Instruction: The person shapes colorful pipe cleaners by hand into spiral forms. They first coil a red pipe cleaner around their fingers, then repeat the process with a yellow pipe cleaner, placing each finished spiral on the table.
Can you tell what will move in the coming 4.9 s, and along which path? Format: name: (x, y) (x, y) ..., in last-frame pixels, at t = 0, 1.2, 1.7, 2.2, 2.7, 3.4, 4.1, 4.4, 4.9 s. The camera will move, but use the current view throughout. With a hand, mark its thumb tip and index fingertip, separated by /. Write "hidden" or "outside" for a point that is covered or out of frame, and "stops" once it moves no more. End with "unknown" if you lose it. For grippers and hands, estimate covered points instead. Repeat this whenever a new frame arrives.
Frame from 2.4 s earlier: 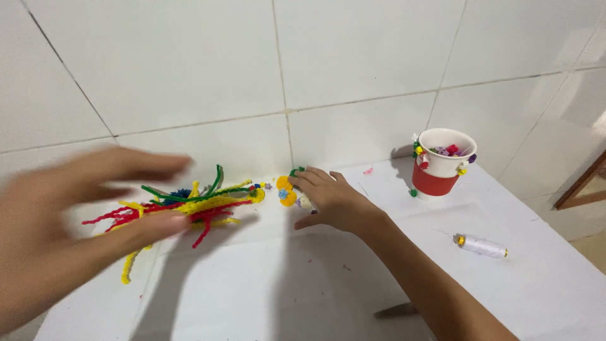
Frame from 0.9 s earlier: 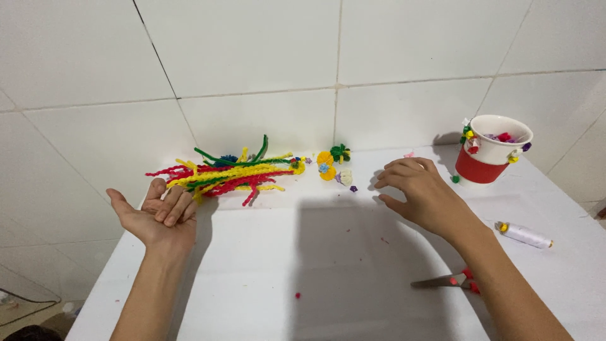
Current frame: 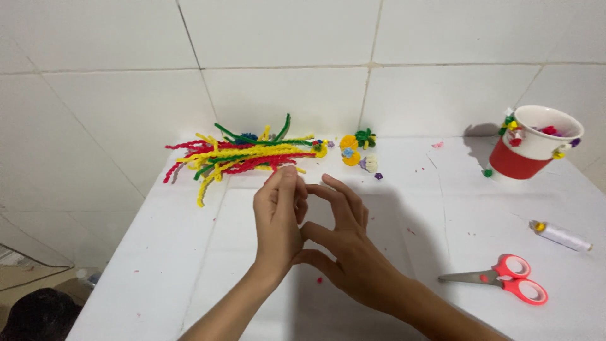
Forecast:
bundle of colorful pipe cleaners: (241, 155) (241, 155) (242, 155) (235, 153) (249, 180) (248, 180) (244, 161) (243, 160) (250, 160)
red pipe cleaner: hidden hidden hidden hidden (307, 184) (323, 196) (287, 185) (318, 179) (367, 155)
left hand: (291, 168)/(296, 203) (226, 178)/(230, 175) (281, 186)/(270, 186) (253, 153)/(257, 153) (324, 210)/(333, 198) (310, 212)/(321, 192) (255, 183)/(261, 173) (251, 182)/(255, 173) (260, 159)/(262, 156)
right hand: (295, 254)/(300, 248) (427, 157)/(419, 147) (416, 165)/(408, 156) (477, 148)/(469, 133) (335, 208)/(333, 190) (340, 213)/(339, 210) (349, 212)/(347, 211) (406, 172)/(393, 178) (446, 153)/(439, 155)

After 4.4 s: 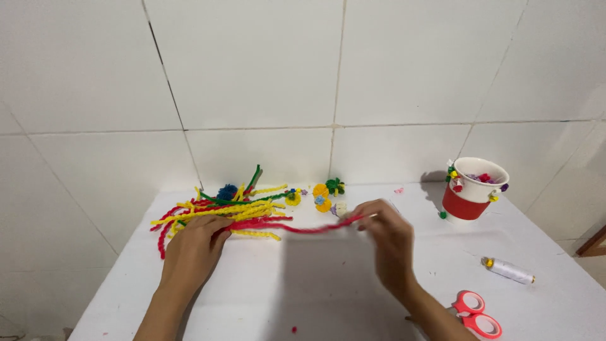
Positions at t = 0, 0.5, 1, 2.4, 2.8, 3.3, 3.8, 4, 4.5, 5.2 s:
red pipe cleaner: (289, 228) (334, 204) (312, 252) (307, 252) (274, 237) (303, 258) (307, 235) (309, 230) (371, 254) (311, 253)
left hand: (227, 232)/(231, 223) (235, 212)/(237, 207) (301, 256)/(304, 264) (292, 257)/(295, 268) (261, 241)/(268, 249) (292, 259)/(294, 271) (268, 243)/(272, 259) (270, 241)/(275, 255) (274, 257)/(301, 251) (291, 273)/(315, 276)
right hand: (365, 219)/(355, 225) (400, 200)/(394, 202) (344, 225)/(335, 235) (355, 231)/(330, 240) (432, 188)/(416, 181) (329, 248)/(308, 252) (409, 205)/(381, 203) (405, 207)/(379, 203) (320, 256)/(295, 239) (337, 238)/(311, 241)

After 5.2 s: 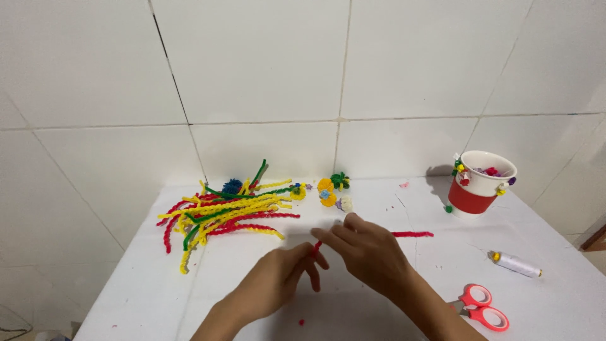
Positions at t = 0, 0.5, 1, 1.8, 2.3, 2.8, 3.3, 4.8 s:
red pipe cleaner: (318, 246) (383, 237) (319, 271) (295, 247) (300, 250) (303, 255) (301, 262) (322, 286)
left hand: (299, 266)/(322, 269) (314, 269)/(323, 299) (325, 286)/(324, 298) (308, 253)/(326, 214) (306, 257)/(318, 215) (298, 272)/(320, 216) (280, 269)/(330, 229) (303, 285)/(309, 283)
right hand: (344, 231)/(319, 234) (321, 250)/(310, 256) (322, 250)/(314, 251) (313, 254)/(299, 246) (328, 248)/(315, 252) (332, 255)/(319, 251) (334, 278)/(319, 261) (317, 277)/(321, 278)

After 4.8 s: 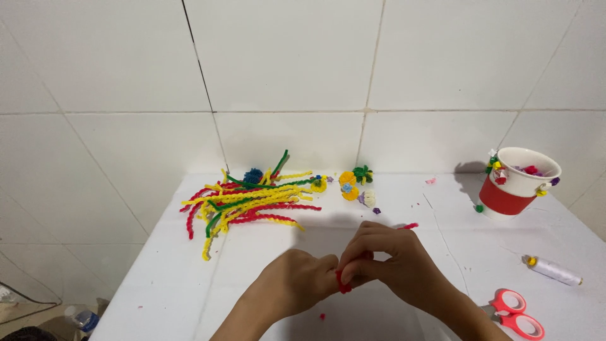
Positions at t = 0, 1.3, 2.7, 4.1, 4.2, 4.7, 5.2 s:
red pipe cleaner: (343, 282) (340, 283) (320, 238) (319, 234) (320, 236) (334, 255) (336, 264)
left hand: (322, 279)/(328, 278) (331, 263)/(325, 282) (317, 243)/(343, 210) (313, 239)/(341, 214) (313, 240)/(340, 215) (325, 268)/(329, 280) (317, 272)/(344, 271)
right hand: (340, 273)/(344, 275) (340, 261)/(347, 280) (343, 250)/(327, 245) (335, 253)/(331, 248) (335, 257)/(329, 248) (350, 246)/(344, 242) (347, 247)/(341, 258)

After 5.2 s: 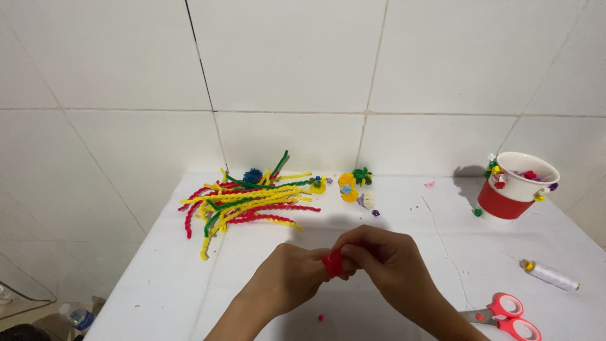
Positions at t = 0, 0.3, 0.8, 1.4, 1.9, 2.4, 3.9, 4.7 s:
red pipe cleaner: (333, 264) (335, 271) (341, 282) (324, 243) (322, 236) (317, 234) (333, 256) (341, 266)
left hand: (315, 273)/(341, 271) (319, 278)/(338, 277) (330, 282)/(358, 285) (331, 246)/(355, 217) (320, 243)/(346, 212) (303, 246)/(336, 211) (310, 276)/(329, 281) (311, 288)/(336, 287)
right hand: (345, 248)/(339, 259) (341, 255)/(336, 263) (348, 271)/(344, 281) (336, 247)/(326, 251) (338, 249)/(329, 249) (334, 247)/(334, 257) (350, 250)/(348, 247) (341, 248)/(343, 260)

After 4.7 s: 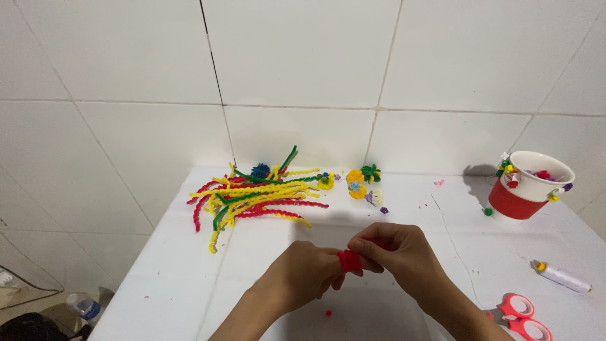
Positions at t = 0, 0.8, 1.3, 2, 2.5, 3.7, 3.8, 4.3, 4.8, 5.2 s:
red pipe cleaner: (350, 261) (347, 275) (332, 239) (327, 231) (325, 232) (341, 249) (341, 249) (341, 254) (350, 278) (347, 277)
left hand: (319, 283)/(344, 283) (330, 267)/(350, 272) (327, 247)/(360, 220) (317, 242)/(348, 220) (312, 248)/(336, 234) (330, 262)/(344, 273) (332, 262)/(343, 271) (323, 266)/(335, 270) (327, 271)/(333, 275) (329, 266)/(337, 273)
right hand: (351, 244)/(352, 256) (350, 260)/(373, 274) (350, 237)/(346, 250) (344, 247)/(331, 242) (347, 250)/(340, 237) (364, 239)/(353, 242) (358, 238)/(350, 243) (352, 237)/(344, 250) (359, 260)/(357, 274) (352, 269)/(365, 280)

